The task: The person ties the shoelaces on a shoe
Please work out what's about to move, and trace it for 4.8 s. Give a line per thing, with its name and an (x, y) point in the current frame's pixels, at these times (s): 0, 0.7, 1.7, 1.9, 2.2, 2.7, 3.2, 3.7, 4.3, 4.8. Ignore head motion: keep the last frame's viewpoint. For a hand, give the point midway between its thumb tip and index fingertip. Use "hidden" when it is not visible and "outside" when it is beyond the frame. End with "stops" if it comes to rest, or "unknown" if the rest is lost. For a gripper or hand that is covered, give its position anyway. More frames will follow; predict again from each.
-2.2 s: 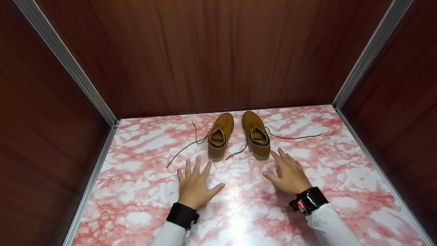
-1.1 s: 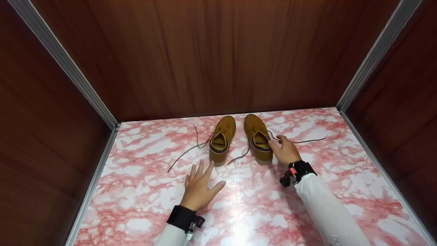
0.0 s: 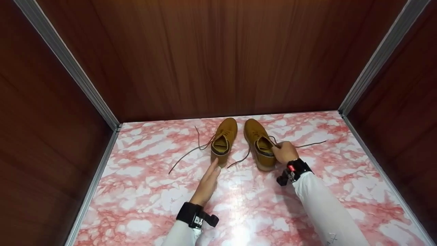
tan lace-up boot: (259, 144) (264, 158) (253, 172) (251, 174) (252, 176) (253, 180) (253, 182) (256, 182) stops
left hand: (221, 160) (239, 160) (257, 172) (255, 175) (254, 179) (254, 182) (254, 184) (252, 175) (234, 165) (227, 161)
right hand: (277, 145) (283, 163) (268, 181) (267, 178) (270, 168) (269, 162) (270, 156) stops

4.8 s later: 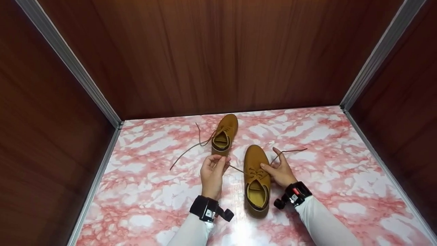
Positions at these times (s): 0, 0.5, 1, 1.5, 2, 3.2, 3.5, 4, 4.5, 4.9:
left hand: (227, 156) (223, 153) (225, 152) (232, 147) (253, 138) (260, 163) (267, 163) (263, 163) (267, 167) (265, 165)
right hand: (271, 153) (263, 156) (271, 156) (282, 144) (293, 141) (280, 136) (263, 134) (267, 138) (277, 160) (277, 164)

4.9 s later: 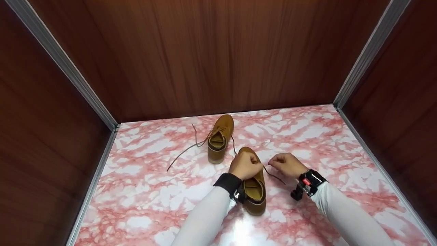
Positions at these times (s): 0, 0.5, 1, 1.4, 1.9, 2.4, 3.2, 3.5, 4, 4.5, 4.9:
left hand: (261, 164) (257, 160) (253, 157) (250, 155) (249, 157) (251, 158) (252, 159) (251, 159) (250, 161) stops
right hand: (273, 162) (270, 173) (275, 167) (281, 162) (282, 158) (277, 152) (261, 156) (257, 160) (257, 166) (264, 164) (259, 166)

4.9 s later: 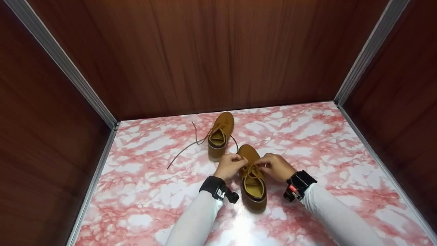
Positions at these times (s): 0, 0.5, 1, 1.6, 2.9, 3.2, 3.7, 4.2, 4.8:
left hand: (250, 160) (250, 161) (250, 161) (250, 161) (250, 143) (248, 139) (249, 144) (244, 151) (232, 160)
right hand: (259, 164) (265, 165) (274, 162) (278, 156) (270, 144) (271, 145) (276, 133) (286, 138) (292, 146)

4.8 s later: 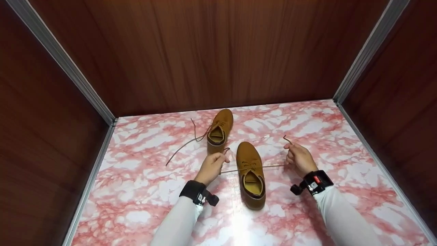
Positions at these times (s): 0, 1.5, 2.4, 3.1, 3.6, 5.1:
left hand: (231, 157) (230, 166) (230, 164) (231, 167) (234, 169) (234, 163)
right hand: (291, 144) (287, 151) (286, 154) (280, 155) (272, 138) (242, 174)

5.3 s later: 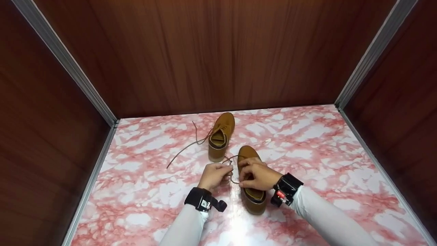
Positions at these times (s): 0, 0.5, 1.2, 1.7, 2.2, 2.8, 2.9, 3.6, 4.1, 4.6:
left hand: (236, 167) (237, 165) (224, 165) (226, 166) (234, 165) (261, 172) (259, 172) (248, 159) (254, 160) (256, 162)
right hand: (244, 182) (248, 175) (252, 164) (254, 161) (259, 151) (262, 151) (263, 151) (261, 151) (260, 151) (264, 151)

